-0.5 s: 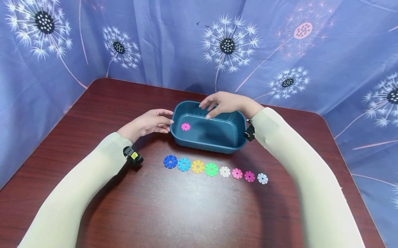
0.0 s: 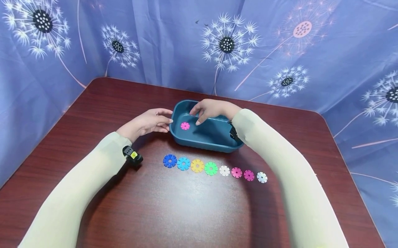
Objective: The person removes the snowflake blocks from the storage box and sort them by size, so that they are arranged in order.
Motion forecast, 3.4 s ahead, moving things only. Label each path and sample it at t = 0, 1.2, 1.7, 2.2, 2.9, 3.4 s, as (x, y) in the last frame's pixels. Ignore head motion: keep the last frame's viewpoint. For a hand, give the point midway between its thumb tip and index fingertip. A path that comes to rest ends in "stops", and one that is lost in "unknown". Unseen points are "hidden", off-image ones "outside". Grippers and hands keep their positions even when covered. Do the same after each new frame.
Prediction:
small pink snowflake block: (185, 126) (186, 127) (210, 114) (249, 139) (272, 170) (276, 179)
right hand: (195, 119) (190, 123) (214, 111) (256, 137) (278, 170) (283, 178)

